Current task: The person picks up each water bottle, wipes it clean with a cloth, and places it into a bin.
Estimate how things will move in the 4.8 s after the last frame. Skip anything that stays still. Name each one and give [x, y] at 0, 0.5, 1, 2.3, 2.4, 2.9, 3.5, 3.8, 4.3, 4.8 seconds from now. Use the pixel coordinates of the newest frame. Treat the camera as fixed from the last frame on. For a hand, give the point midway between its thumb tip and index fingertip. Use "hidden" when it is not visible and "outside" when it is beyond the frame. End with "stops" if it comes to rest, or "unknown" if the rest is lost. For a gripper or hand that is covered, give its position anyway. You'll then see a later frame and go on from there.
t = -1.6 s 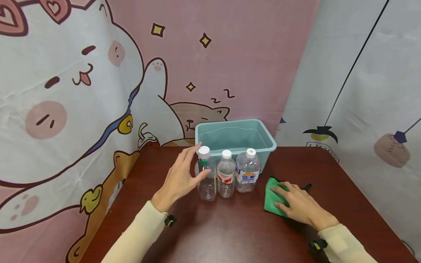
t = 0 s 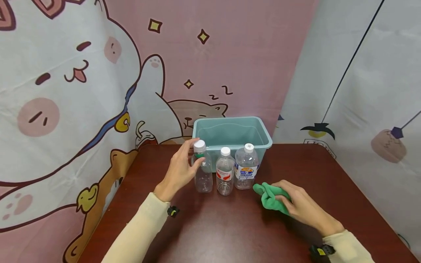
clear bottle with green and white label: [203, 169] [200, 173] [201, 176] [188, 179] stops
green cleaning cloth: [272, 197] [262, 198] [247, 195] [195, 173] [194, 173] [190, 172] [193, 176] [197, 182] [200, 195] [201, 195]
left hand: [206, 149] [204, 154] [205, 157] [189, 159] stops
right hand: [277, 193] [267, 193] [253, 190] [201, 164] [200, 164] [196, 162] [197, 171] [199, 179] [206, 192] [208, 192]

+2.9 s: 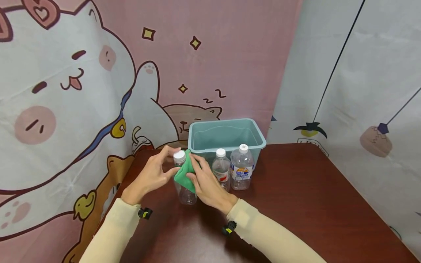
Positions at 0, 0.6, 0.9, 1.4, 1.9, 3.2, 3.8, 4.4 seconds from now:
green cleaning cloth: [186, 174] [189, 177] [193, 184] [197, 197] [197, 197] [181, 173] [184, 176] [192, 191]
right hand: [192, 164] [193, 173] [195, 180] [203, 194] [205, 194] [188, 163] [189, 170] [198, 188]

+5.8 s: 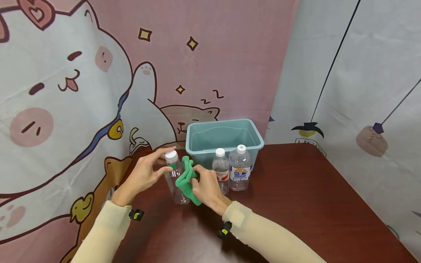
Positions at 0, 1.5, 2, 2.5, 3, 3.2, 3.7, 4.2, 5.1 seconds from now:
green cleaning cloth: [187, 181] [184, 176] [190, 193] [191, 196] [190, 192] [188, 187] [182, 173] [180, 169] [189, 171]
right hand: [196, 175] [194, 171] [200, 188] [201, 192] [199, 186] [198, 181] [191, 166] [188, 161] [198, 165]

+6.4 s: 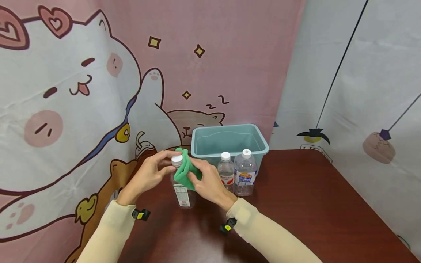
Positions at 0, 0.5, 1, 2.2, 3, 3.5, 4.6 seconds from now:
green cleaning cloth: [186, 170] [185, 171] [188, 178] [196, 199] [193, 189] [186, 174] [191, 178]
right hand: [191, 164] [188, 165] [188, 173] [200, 196] [196, 182] [188, 165] [191, 175]

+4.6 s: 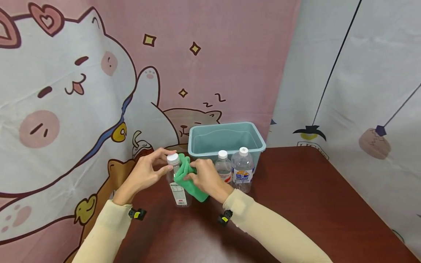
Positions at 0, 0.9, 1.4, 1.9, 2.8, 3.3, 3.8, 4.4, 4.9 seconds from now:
green cleaning cloth: [188, 178] [195, 200] [194, 195] [190, 182] [181, 170] [184, 174] [192, 187] [196, 201] [195, 195]
right hand: [188, 174] [198, 196] [197, 192] [193, 177] [183, 163] [186, 169] [194, 183] [200, 197] [196, 190]

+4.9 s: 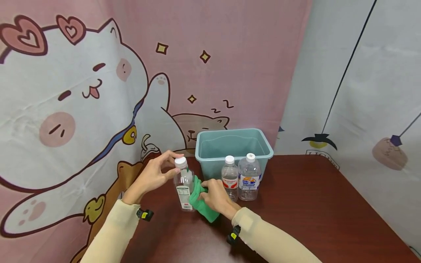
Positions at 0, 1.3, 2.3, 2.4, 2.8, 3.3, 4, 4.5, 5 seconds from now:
green cleaning cloth: [201, 199] [190, 176] [197, 181] [198, 181] [202, 182] [203, 180] [203, 178] [193, 175] [193, 178]
right hand: [202, 194] [194, 167] [201, 172] [203, 173] [207, 173] [208, 171] [208, 171] [197, 167] [195, 170]

